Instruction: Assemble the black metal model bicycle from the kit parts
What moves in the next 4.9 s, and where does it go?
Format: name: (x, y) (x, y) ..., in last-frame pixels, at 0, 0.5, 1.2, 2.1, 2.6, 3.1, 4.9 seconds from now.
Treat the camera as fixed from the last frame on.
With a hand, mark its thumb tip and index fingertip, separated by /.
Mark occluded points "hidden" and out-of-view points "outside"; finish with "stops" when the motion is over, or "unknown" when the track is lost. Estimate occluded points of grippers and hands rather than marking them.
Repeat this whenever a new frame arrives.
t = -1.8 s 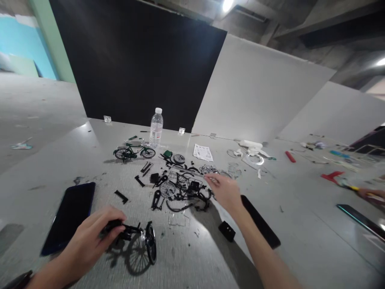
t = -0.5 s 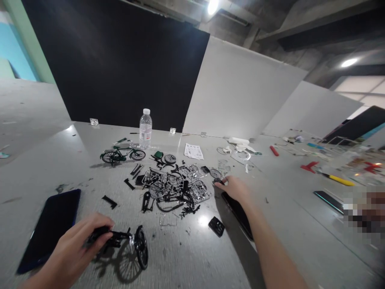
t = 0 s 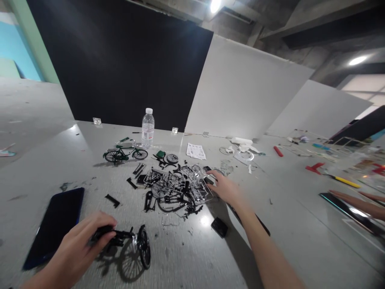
black model bicycle: (122, 237) (121, 237) (121, 237) (121, 237) (120, 230) (93, 186) (97, 184)
silver model handlebar: hidden hidden hidden (202, 191) (202, 190) (190, 189) (163, 204)
small black screwdriver: (212, 178) (214, 179) (217, 176) (215, 182) (213, 186) (203, 187) (177, 204)
left hand: (114, 232)/(113, 226) (113, 231)/(112, 228) (112, 231)/(112, 228) (113, 230)/(112, 227) (113, 224)/(112, 219) (91, 175)/(90, 174) unknown
right hand: (207, 183)/(207, 174) (203, 176)/(205, 186) (207, 169)/(207, 179) (200, 198)/(200, 196) (201, 189)/(204, 193) (190, 189)/(194, 196) (164, 205)/(166, 210)

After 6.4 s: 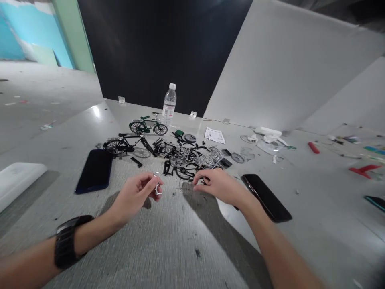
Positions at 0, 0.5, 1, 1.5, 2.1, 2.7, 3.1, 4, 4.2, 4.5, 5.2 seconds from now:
silver model handlebar: (158, 184) (156, 188) (154, 188) (161, 189) (167, 186) stops
thin silver wire brake lever piece: (183, 189) (180, 189) (174, 186) (170, 188) (173, 186) hidden hidden hidden hidden hidden hidden
small black screwdriver: (202, 181) (194, 185) (190, 181) (185, 190) (190, 186) (187, 188) stops
left hand: (161, 177)/(159, 187) (161, 181)/(161, 190) (162, 176)/(162, 187) (166, 181)/(162, 198) (167, 184)/(169, 188) (166, 187)/(174, 194) (166, 184)/(171, 201) (165, 182)/(170, 193) (164, 181)/(170, 190) (163, 180)/(172, 183) (164, 180)/(174, 188)
right hand: (194, 186)/(196, 187) (187, 189)/(190, 193) (178, 179)/(180, 188) (169, 190)/(166, 184) (176, 181)/(175, 186) (173, 185)/(172, 184) (174, 185)/(169, 186) (174, 183)/(175, 186) (174, 184)/(175, 187) (175, 185)/(175, 188) (177, 186)/(173, 187)

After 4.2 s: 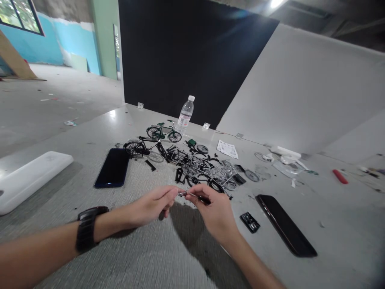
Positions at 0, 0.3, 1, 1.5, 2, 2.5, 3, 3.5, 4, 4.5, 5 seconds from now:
thin silver wire brake lever piece: hidden hidden hidden hidden hidden hidden (184, 193) (184, 195) (183, 196) (183, 196) (183, 200)
left hand: (179, 188)/(182, 199) (178, 187)/(184, 192) (180, 187)/(187, 197) (185, 197)/(187, 206) (182, 190)/(173, 211) (181, 192)/(178, 209) (181, 186)/(180, 198) (179, 186)/(181, 193) (179, 185)/(178, 195) (180, 190)/(179, 195) (181, 203)/(181, 205)
right hand: (187, 193)/(188, 196) (188, 194)/(188, 197) (190, 195)/(187, 196) (192, 196)/(184, 193) (187, 192)/(183, 190) (188, 192)/(185, 197) (189, 190)/(189, 194) (188, 189)/(193, 199) (186, 190)/(191, 200) (187, 192)/(189, 194) (188, 196)/(189, 195)

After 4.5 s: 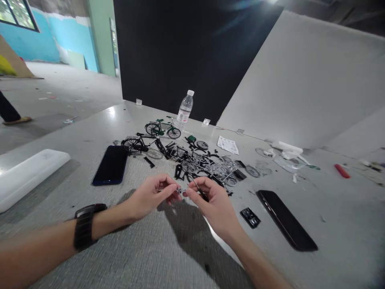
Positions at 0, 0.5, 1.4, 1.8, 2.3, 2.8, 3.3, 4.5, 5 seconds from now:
silver model handlebar: (179, 190) (181, 196) (178, 198) (175, 192) (175, 187) (176, 185) (174, 182) (176, 186) (176, 186)
thin silver wire brake lever piece: (182, 193) (183, 197) (181, 196) (177, 191) (176, 187) (177, 185) (175, 182) (177, 186) (177, 186)
small black screwdriver: (201, 192) (201, 197) (205, 180) (207, 183) (203, 188) (191, 185) (188, 191) stops
left hand: (179, 186)/(178, 192) (180, 199)/(180, 202) (181, 196)/(182, 199) (180, 189)/(179, 194) (178, 182)/(179, 187) (179, 183)/(177, 188) (177, 178)/(176, 182) (178, 183)/(178, 184) (178, 183)/(178, 185)
right hand: (186, 188)/(188, 190) (187, 192)/(188, 192) (203, 175)/(197, 176) (202, 179)/(197, 179) (199, 183)/(192, 184) (195, 187)/(187, 182) (192, 192)/(187, 192) stops

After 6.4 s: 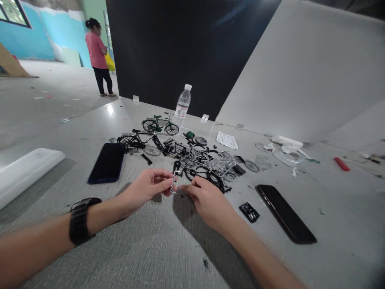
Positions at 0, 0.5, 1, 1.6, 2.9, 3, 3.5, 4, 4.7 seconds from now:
small black screwdriver: (183, 189) (183, 189) (191, 186) (186, 190) (180, 187) (180, 187) (182, 189) (182, 189) (186, 189)
left hand: (177, 180)/(176, 181) (177, 181)/(175, 182) (176, 180)/(175, 180) (178, 192)/(176, 186) (177, 188)/(167, 185) stops
right hand: (193, 192)/(181, 189) (193, 192)/(181, 189) (190, 186)/(183, 185) (184, 191)/(180, 190) (190, 194)/(180, 191) stops

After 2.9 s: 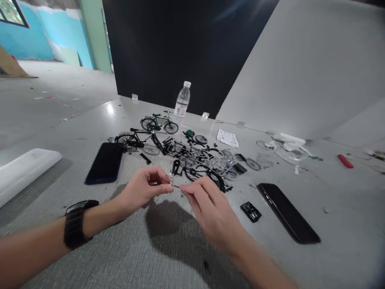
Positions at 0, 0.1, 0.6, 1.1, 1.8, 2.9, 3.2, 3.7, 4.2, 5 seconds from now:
silver model handlebar: (171, 180) (171, 180) (172, 183) (172, 183) (171, 182) (172, 184) (172, 185) (172, 185) (177, 188) (183, 186)
small black screwdriver: (179, 187) (179, 187) (181, 189) (181, 189) (185, 189) (181, 191) (181, 190) (181, 191) (198, 192) (212, 187)
left hand: (176, 188)/(166, 185) (176, 188)/(166, 184) (176, 192)/(167, 187) (175, 191)/(167, 186) (175, 190)/(166, 186) (176, 193)/(167, 188) (176, 193)/(166, 187) (174, 192)/(167, 195) (173, 187)/(171, 192) (180, 195)/(182, 187)
right hand: (189, 194)/(180, 191) (190, 195)/(179, 190) (189, 191)/(182, 194) (189, 191)/(180, 191) (189, 192)/(181, 189) (194, 194)/(184, 193) (193, 196)/(183, 194) (193, 191)/(184, 197) (191, 186)/(186, 193) (193, 180)/(190, 186)

